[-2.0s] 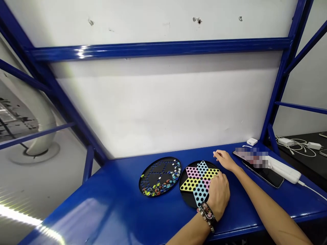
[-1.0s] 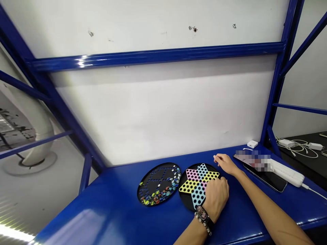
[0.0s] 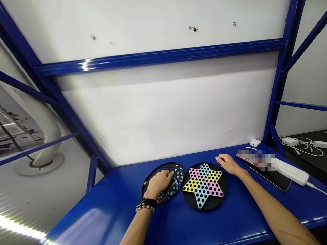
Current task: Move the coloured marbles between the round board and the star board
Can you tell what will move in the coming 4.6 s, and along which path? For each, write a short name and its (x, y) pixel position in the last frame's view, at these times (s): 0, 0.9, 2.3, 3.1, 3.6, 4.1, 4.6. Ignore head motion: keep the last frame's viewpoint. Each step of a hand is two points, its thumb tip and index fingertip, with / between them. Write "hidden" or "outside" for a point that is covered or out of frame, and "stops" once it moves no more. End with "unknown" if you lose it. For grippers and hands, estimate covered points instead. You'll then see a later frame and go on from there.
light blue marbles: hidden hidden hidden hidden (177, 184) (177, 185) (190, 187)
left hand: (173, 171)/(169, 181) (161, 181)/(161, 181) outside/(221, 203) (200, 202)/(197, 180) (176, 189)/(179, 183) (176, 188)/(181, 186) (189, 188)/(191, 187)
right hand: (216, 157)/(220, 165) (216, 158)/(221, 165) (213, 167)/(213, 163) (212, 170)/(213, 163) stops

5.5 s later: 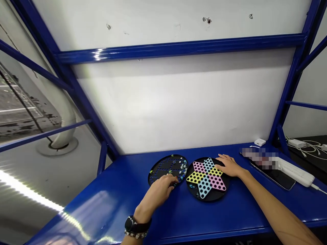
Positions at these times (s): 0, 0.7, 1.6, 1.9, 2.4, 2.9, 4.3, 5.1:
light blue marbles: hidden (175, 182) (194, 185) (196, 191) stops
light blue marbles: hidden hidden (184, 165) (184, 165) (184, 164) (184, 165) (190, 186) (190, 186)
left hand: (172, 187)/(179, 183) (173, 184)/(179, 182) (192, 184)/(198, 185) (178, 174)/(188, 171) (185, 164)/(188, 161) (185, 165)/(187, 163) (167, 172)/(173, 169) (185, 171)/(184, 173)

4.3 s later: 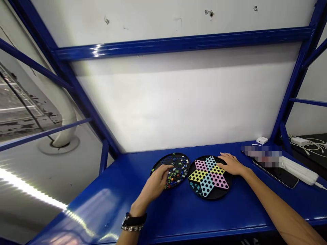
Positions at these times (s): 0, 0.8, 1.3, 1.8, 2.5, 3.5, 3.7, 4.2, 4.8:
white marbles: (184, 171) (184, 168) (182, 173) (183, 167) (184, 171) (190, 169) (217, 181) (216, 194) (216, 194)
left hand: (169, 170)/(175, 168) (187, 169)/(186, 171) (182, 178)/(181, 171) (184, 173)/(187, 170) (186, 175)/(185, 177) (193, 158)/(194, 170) (221, 173)/(219, 184) (200, 170)/(200, 172) (169, 168)/(172, 164)

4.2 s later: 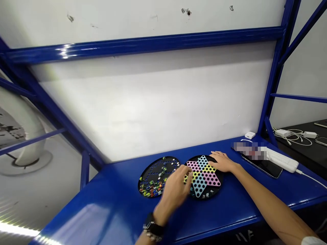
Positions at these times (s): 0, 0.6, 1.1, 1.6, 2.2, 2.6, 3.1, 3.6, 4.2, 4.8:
white marble: hidden (160, 172) (163, 169) (208, 185) (215, 191) (215, 191) (215, 191) (215, 191) hidden hidden
light blue marble: hidden hidden hidden hidden (159, 188) (162, 187) (186, 179) (191, 186) (192, 190) hidden
dark blue marbles: hidden hidden hidden hidden hidden hidden hidden hidden (157, 190) (162, 179)
left hand: (190, 173)/(191, 175) (160, 174)/(163, 169) (163, 168)/(164, 168) (210, 186)/(212, 185) (156, 191)/(162, 186) (160, 191)/(166, 189) (187, 181)/(188, 180) (188, 188)/(194, 183) (158, 193)/(161, 190) (163, 181)/(165, 180)

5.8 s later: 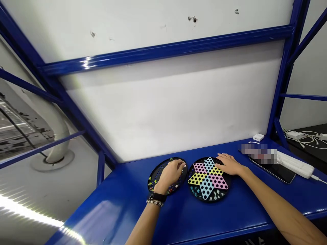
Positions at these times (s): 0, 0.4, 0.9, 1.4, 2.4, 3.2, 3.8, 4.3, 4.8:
dark blue marbles: (182, 165) (178, 168) (172, 165) (173, 164) hidden hidden hidden hidden hidden
left hand: (185, 164)/(186, 166) (181, 170)/(182, 168) (174, 166)/(179, 162) (177, 164)/(178, 163) (159, 186)/(160, 185) (175, 171)/(176, 173) (162, 184)/(167, 181) (156, 188)/(160, 185) (166, 184)/(163, 187)

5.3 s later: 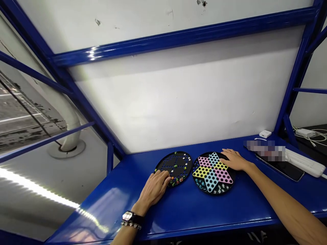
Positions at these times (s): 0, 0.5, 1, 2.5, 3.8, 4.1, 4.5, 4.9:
red marbles: (167, 180) (169, 179) (172, 180) (207, 155) stops
red marble: hidden hidden hidden (181, 180) (182, 177) (182, 176) (198, 155) (203, 154)
left hand: (170, 176)/(168, 183) (174, 176)/(171, 182) (175, 178)/(171, 186) (158, 178)/(161, 174) (183, 181)/(184, 179) (184, 180)/(184, 180) (199, 155)/(198, 155) (203, 153)/(205, 153)

